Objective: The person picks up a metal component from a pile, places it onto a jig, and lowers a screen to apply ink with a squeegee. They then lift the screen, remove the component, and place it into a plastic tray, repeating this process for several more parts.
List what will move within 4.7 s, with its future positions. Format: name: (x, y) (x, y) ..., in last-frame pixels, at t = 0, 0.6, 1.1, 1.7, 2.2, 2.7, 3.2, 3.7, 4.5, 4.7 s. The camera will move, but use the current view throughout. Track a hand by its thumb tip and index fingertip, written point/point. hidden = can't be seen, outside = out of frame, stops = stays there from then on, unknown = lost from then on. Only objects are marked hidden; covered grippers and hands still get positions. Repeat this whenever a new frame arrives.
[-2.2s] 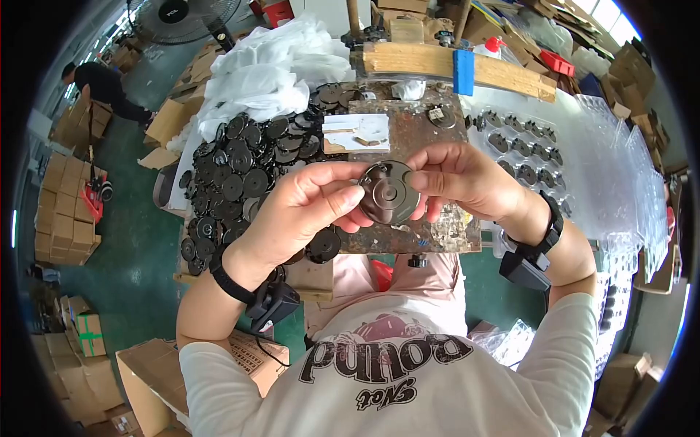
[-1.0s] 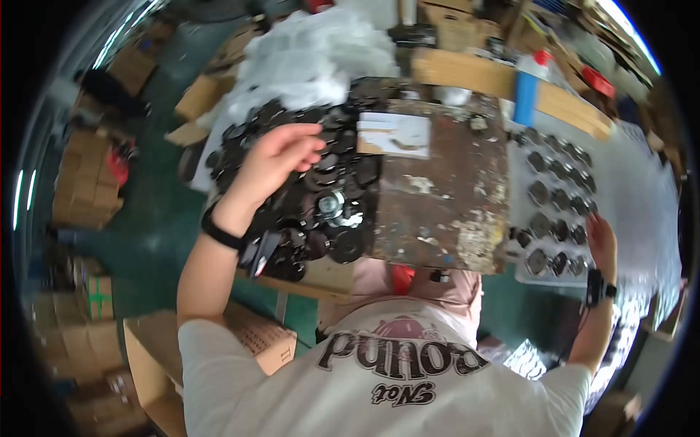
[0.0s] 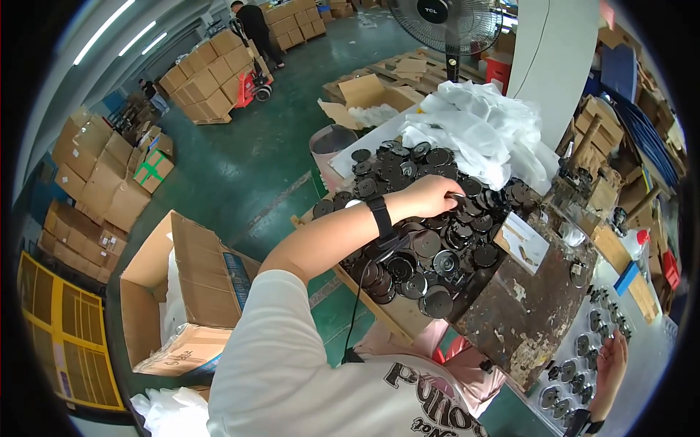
black metal disc: (457, 198) (515, 234) (537, 254) (535, 251) (535, 250) (535, 250) hidden hidden hidden hidden
wood-framed printing screen: (623, 268) (623, 268) (623, 268) (623, 268) (623, 268) (624, 268) (571, 275) (560, 282) (568, 281) (602, 269)
wooden squeegee: (603, 197) (603, 197) (603, 197) (603, 197) (603, 197) (603, 197) (603, 197) (577, 230) (585, 224) (601, 198)
left hand: (453, 205)/(459, 197) (521, 227)/(522, 221) (543, 257)/(547, 250) (525, 253)/(538, 248) (529, 252)/(541, 242) (530, 254)/(542, 242) (544, 272)/(550, 251) (511, 293)/(524, 261) (517, 286)/(532, 256) (557, 254)/(574, 234)
right hand: (620, 340)/(618, 331) (617, 340)/(614, 332) (616, 341)/(613, 333) (615, 334)/(611, 327) (635, 318)/(632, 308) (649, 296)/(647, 277) (621, 263)/(622, 240) (575, 242)/(582, 224) (592, 234)/(597, 215) (634, 249)/(637, 237)

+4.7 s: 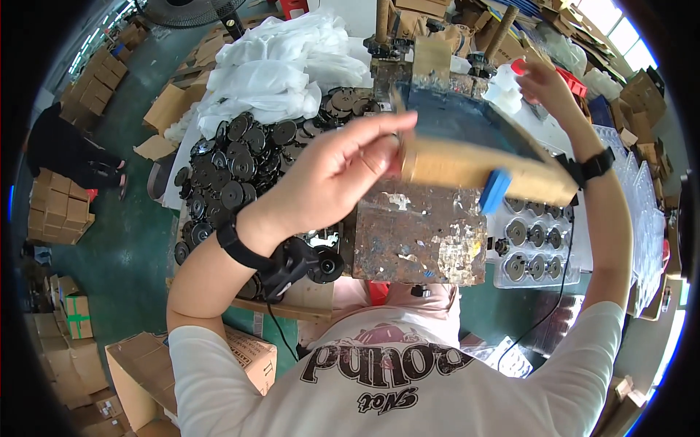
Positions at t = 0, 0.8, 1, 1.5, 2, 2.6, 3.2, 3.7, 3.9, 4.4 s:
black metal disc: hidden (387, 141) (388, 138) (436, 153) (530, 177) (577, 241) (568, 242) hidden hidden hidden
black metal disc: hidden hidden hidden hidden hidden (286, 162) (362, 147) (394, 145) (389, 147) hidden
wood-framed printing screen: (476, 140) (511, 120) (511, 120) (511, 120) (511, 120) (511, 120) (511, 120) (511, 120) (503, 120) (454, 162)
left hand: (394, 156)/(410, 115) (304, 199)/(300, 182) (306, 194)/(299, 184) (316, 196)/(306, 187) (311, 193)/(308, 178) (291, 163)/(295, 153) (368, 132)/(366, 126) (395, 152)/(398, 131) (379, 154)/(383, 131) (378, 170)/(377, 133)
right hand: (516, 83)/(514, 69) (381, 154)/(386, 140) (386, 148)/(386, 130) (436, 157)/(432, 138) (515, 181)/(516, 169) (572, 233)/(577, 230) (579, 204)/(581, 198) (563, 155)/(562, 143) (560, 119)/(552, 106) (506, 126)/(494, 107)

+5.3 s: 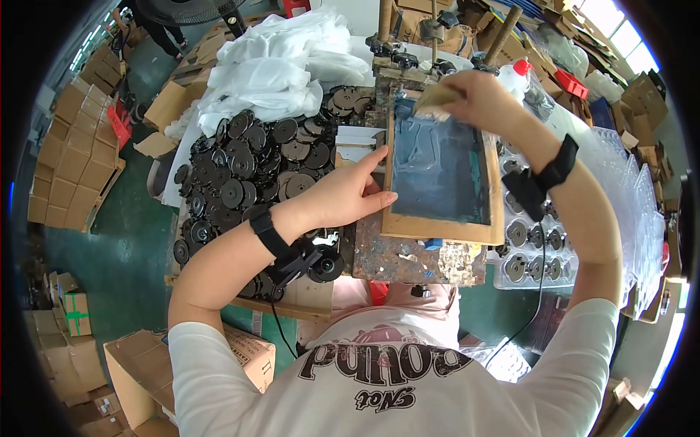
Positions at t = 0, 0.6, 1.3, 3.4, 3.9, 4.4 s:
black metal disc: hidden (389, 147) (491, 149) (568, 269) (568, 269) hidden
black metal disc: hidden hidden (303, 184) (278, 162) (295, 154) (279, 175)
wood-framed printing screen: (440, 169) (505, 116) stops
wooden squeegee: (435, 101) (444, 53) stops
left hand: (392, 197)/(384, 153) (339, 141)/(349, 119) (299, 198)/(306, 168) (286, 169)/(287, 151) (298, 163)/(303, 146) (284, 180)/(290, 163)
right hand: (450, 109)/(444, 87) (437, 158)/(439, 142) (469, 158)/(471, 142) unknown

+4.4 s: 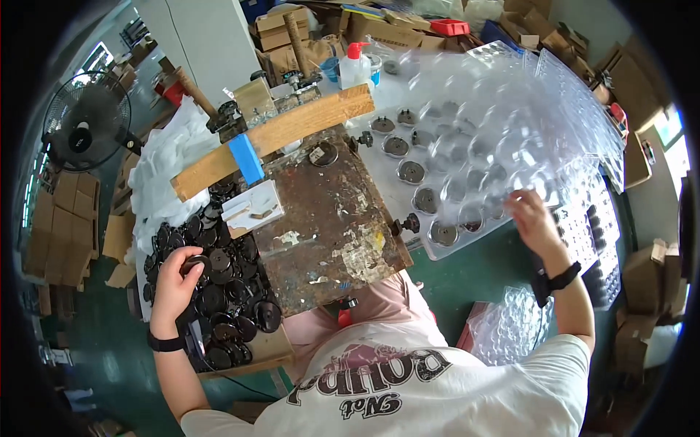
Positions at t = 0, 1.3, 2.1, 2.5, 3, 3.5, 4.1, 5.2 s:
black metal disc: (195, 265) (203, 281) (253, 201) (272, 192) (268, 198) (275, 192) (275, 193) (265, 198)
clear plastic tray: (481, 147) (447, 170) (435, 171) stops
left hand: (200, 268)/(199, 253) (209, 283)/(208, 268) (254, 196)/(253, 186) (275, 196)/(273, 183) (266, 211)/(273, 192) (280, 206)/(278, 183) (278, 207)/(278, 182) (266, 210)/(267, 187)
right hand: (517, 214)/(508, 203) (413, 195)/(402, 171) (418, 201)/(402, 173) (417, 201)/(401, 174) (421, 200)/(405, 173) (426, 189)/(410, 161) (427, 194)/(415, 158) (427, 205)/(425, 168)

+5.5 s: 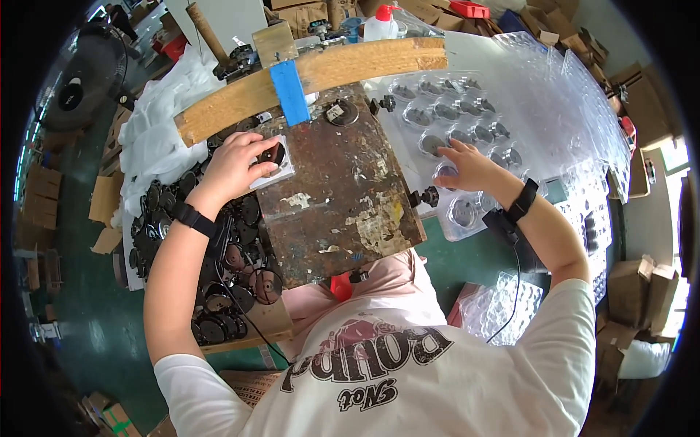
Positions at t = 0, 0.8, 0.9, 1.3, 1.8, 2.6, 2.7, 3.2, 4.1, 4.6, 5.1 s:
black metal disc: (271, 155) (272, 154) (273, 155) (278, 153) (286, 151) (271, 154) (272, 156) (278, 154) hidden hidden hidden
wood-framed printing screen: (308, 79) (308, 79) (308, 79) (308, 79) (308, 79) (308, 79) (308, 79) (312, 83) (311, 156) stops
wooden squeegee: (275, 44) (275, 44) (275, 44) (275, 44) (275, 44) (275, 44) (275, 44) (275, 44) (300, 97) (285, 137) (283, 91)
left hand: (272, 167)/(274, 141) (273, 167)/(276, 142) (274, 167)/(276, 141) (279, 166)/(280, 140) (285, 165)/(286, 139) (273, 169)/(277, 142) (271, 169)/(275, 143) (276, 164)/(277, 139) (283, 213)/(268, 167) stops

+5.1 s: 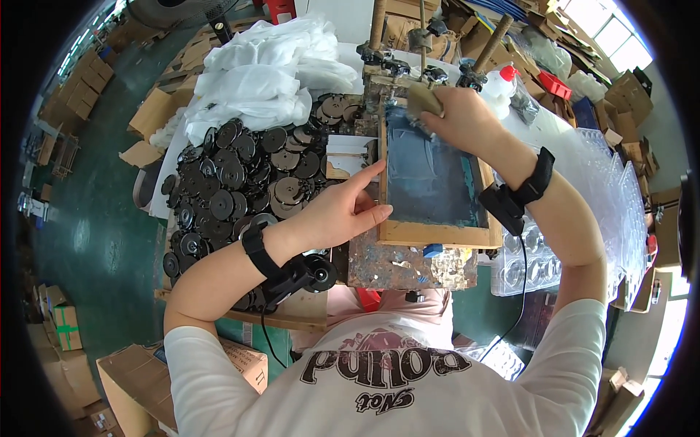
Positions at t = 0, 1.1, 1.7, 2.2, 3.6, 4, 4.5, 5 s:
black metal disc: hidden hidden (378, 153) (420, 146) hidden hidden hidden hidden
black metal disc: hidden hidden hidden (293, 189) (380, 156) hidden hidden hidden
wood-framed printing screen: (435, 175) (446, 168) (498, 127) (498, 127) (498, 130) (458, 162) (426, 178) (431, 177)
wooden squeegee: (423, 105) (441, 68) (441, 68) (441, 68) (441, 68) (441, 68) (411, 130) (429, 109)
left hand: (386, 216)/(382, 164) (383, 203)/(387, 154) (305, 180)/(307, 158) (293, 200)/(297, 174) (375, 157)/(387, 140) (371, 176)/(378, 144) (381, 213)/(373, 165) (384, 210)/(378, 162)
right hand: (429, 116)/(438, 104) (468, 98)/(464, 80) (405, 162)/(409, 147) (415, 156)/(422, 153) (559, 109)/(537, 110) (517, 139)/(504, 130) (423, 143)/(425, 128) (442, 117)/(437, 99)

